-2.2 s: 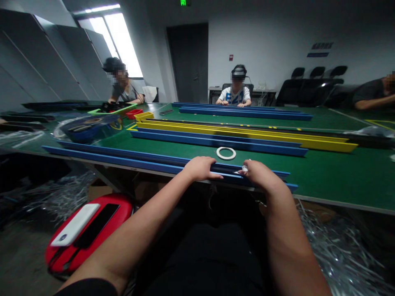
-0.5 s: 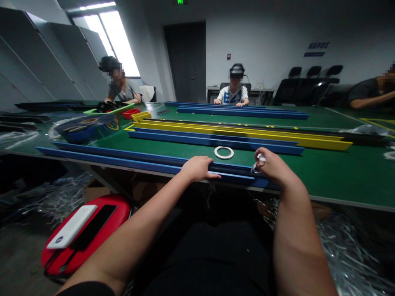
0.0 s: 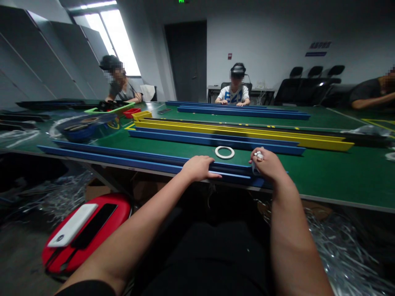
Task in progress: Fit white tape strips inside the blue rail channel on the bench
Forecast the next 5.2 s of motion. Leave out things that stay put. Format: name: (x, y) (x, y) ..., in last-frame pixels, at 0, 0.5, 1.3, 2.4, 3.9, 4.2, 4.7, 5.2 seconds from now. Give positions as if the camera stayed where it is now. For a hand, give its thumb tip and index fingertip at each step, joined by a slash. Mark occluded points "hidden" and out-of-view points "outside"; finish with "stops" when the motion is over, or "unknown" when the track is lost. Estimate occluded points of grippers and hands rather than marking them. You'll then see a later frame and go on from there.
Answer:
white tape strip: (259, 156) (269, 155) (271, 168) (277, 162) (259, 156) (257, 158) (256, 168) (324, 170)
right hand: (254, 160)/(252, 160) (266, 158)/(261, 157) (269, 174)/(268, 174) (269, 162)/(270, 162) (260, 157)/(262, 156) (257, 163)/(256, 160) (259, 166)/(257, 152) (330, 157)/(301, 147)

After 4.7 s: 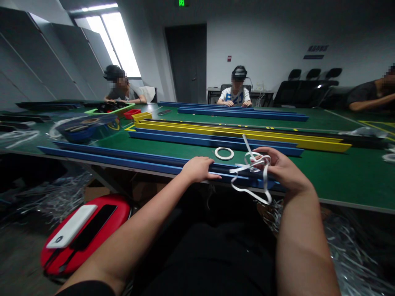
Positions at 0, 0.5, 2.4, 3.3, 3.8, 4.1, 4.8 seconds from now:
white tape strip: (255, 169) (322, 171) hidden (305, 173) (299, 170) (296, 167) (292, 162)
right hand: (258, 167)/(256, 153) (326, 158)/(299, 148) unknown

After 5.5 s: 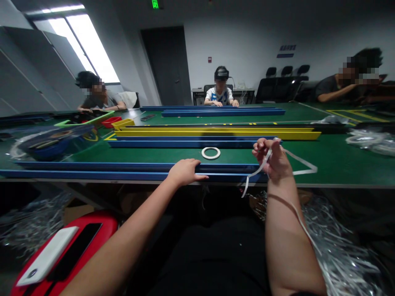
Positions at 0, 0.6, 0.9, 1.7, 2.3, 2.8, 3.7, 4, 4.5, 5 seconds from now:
white tape strip: (269, 155) (289, 152) (295, 152) (304, 163) (301, 166) (301, 163) (265, 152) (265, 151) (257, 151) (284, 162)
right hand: (280, 139)/(271, 152) (308, 141)/(288, 148) (333, 148)/(310, 136) (322, 157)/(311, 157) (334, 157)/(308, 162) (310, 152)/(293, 157) (282, 134)/(268, 137) (275, 136)/(267, 142) (272, 148)/(268, 149) (286, 138)/(291, 129)

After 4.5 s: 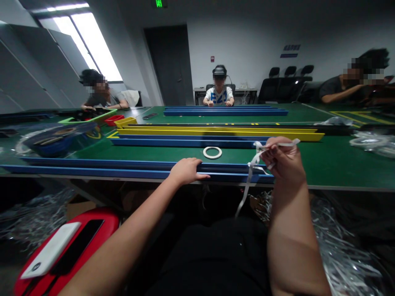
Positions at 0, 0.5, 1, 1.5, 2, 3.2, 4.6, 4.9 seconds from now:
long blue rail channel: (148, 170) (149, 170) (148, 170) (148, 170) (148, 170) (151, 170) (190, 173) (206, 174)
white tape strip: (260, 151) (287, 162) (264, 175) hidden hidden hidden hidden hidden
left hand: (209, 176)/(202, 164) (209, 177)/(202, 164) (209, 177)/(202, 164) (209, 177)/(202, 164) (209, 177)/(202, 165) (168, 175)/(164, 163) (195, 177)/(185, 167) (216, 179)/(203, 169)
right hand: (275, 149)/(272, 149) (290, 138)/(295, 130) (283, 141)/(287, 141) (257, 145)/(258, 142) (219, 165)/(221, 164) (210, 179)/(214, 164) (194, 174)/(206, 167) (218, 176)/(225, 166)

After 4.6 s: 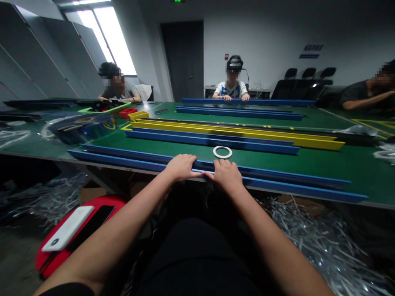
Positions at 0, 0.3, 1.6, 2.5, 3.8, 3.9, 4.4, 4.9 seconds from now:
long blue rail channel: (201, 170) (217, 173) (235, 179) (249, 182) (270, 97) (267, 81) (244, 80) (251, 84)
left hand: (206, 175)/(196, 164) (228, 179)/(214, 168) (213, 185)/(214, 169) (242, 191)/(247, 171) (267, 136)/(270, 91) (265, 127)/(258, 75) (260, 140)/(224, 92) (235, 141)/(250, 113)
right hand: (206, 172)/(217, 166) (230, 176)/(237, 167) (247, 179)/(239, 179) (257, 183)/(297, 183) unknown

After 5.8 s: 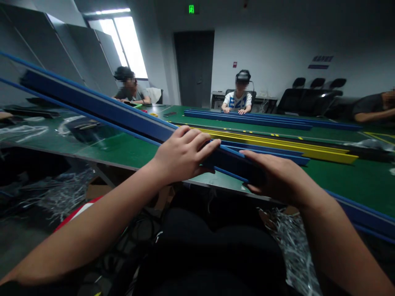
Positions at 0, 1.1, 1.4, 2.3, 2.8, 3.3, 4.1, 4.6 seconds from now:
long blue rail channel: (213, 155) (251, 181) (253, 184) (286, 191) (306, 194) (307, 194) (317, 195) (321, 194)
left hand: (211, 167)/(222, 142) (229, 185)/(227, 168) (201, 178)/(202, 160) (226, 180)/(215, 168) (232, 187)/(232, 170) (184, 173)/(182, 159) (211, 178)/(207, 164) (215, 176)/(212, 161)
right hand: (250, 182)/(242, 153) (253, 187)/(250, 172) (215, 180)/(223, 167) (242, 183)/(246, 172) (259, 182)/(262, 175) (192, 173)/(202, 162) (222, 177)/(227, 167) (238, 170)/(242, 173)

